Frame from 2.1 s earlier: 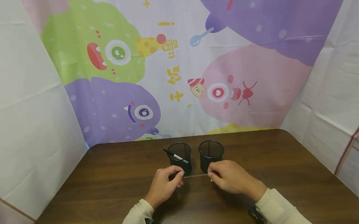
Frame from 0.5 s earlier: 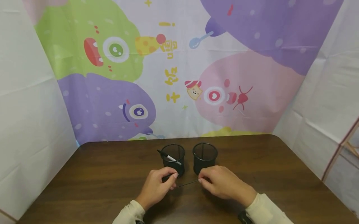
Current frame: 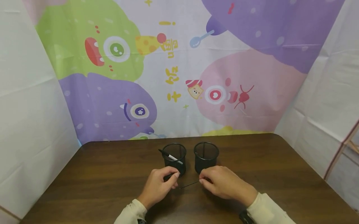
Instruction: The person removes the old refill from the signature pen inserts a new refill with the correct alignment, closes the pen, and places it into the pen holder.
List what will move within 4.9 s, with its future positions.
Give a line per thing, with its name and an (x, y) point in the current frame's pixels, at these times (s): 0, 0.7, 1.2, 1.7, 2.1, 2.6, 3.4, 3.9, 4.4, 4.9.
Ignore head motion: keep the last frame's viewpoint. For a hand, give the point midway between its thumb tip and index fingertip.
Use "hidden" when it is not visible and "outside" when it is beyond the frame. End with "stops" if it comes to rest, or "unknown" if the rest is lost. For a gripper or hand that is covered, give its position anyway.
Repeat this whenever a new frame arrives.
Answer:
right hand: (198, 178) (198, 179) (198, 181) (198, 185) (198, 186) (196, 182) (195, 175) (198, 167) (198, 157) (197, 155)

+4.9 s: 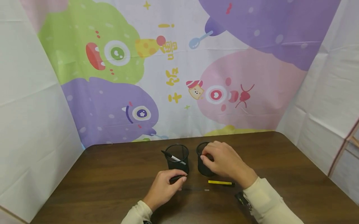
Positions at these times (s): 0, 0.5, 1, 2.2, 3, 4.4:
right hand: (199, 155) (199, 158) (199, 159) (199, 159) (198, 150) (195, 164)

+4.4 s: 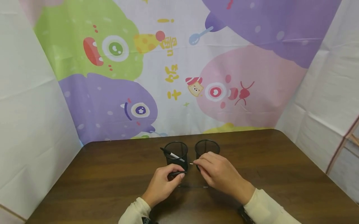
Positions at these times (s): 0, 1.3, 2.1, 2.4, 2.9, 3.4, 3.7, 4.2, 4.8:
thin pen refill: (194, 164) (191, 172) (189, 172) (189, 174) (189, 175) (191, 175) (191, 174) stops
right hand: (194, 162) (192, 169) (192, 171) (190, 172) (188, 173) (188, 173) (191, 171) (198, 169) (197, 171)

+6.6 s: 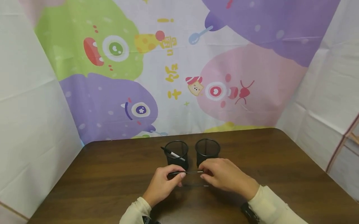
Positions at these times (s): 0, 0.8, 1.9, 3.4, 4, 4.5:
yellow pen barrel: hidden hidden (212, 179) (205, 172) stops
right hand: (198, 170) (203, 171) (211, 177) (205, 171) stops

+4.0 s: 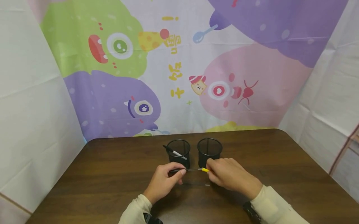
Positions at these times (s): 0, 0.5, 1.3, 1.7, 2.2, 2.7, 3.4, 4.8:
yellow pen barrel: (206, 170) (209, 170) (210, 165) (210, 164) (209, 165) (209, 165) (208, 165) (203, 169)
right hand: (206, 169) (206, 168) (208, 164) (208, 163) (206, 163) (207, 163) (206, 164) (198, 167)

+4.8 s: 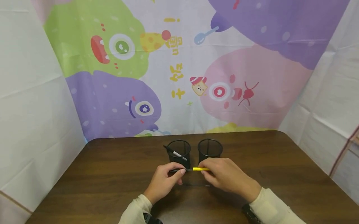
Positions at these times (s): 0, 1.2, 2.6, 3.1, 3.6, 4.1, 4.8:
yellow pen barrel: (203, 169) (199, 172) (198, 173) (195, 172) (194, 173) (199, 171) (197, 169)

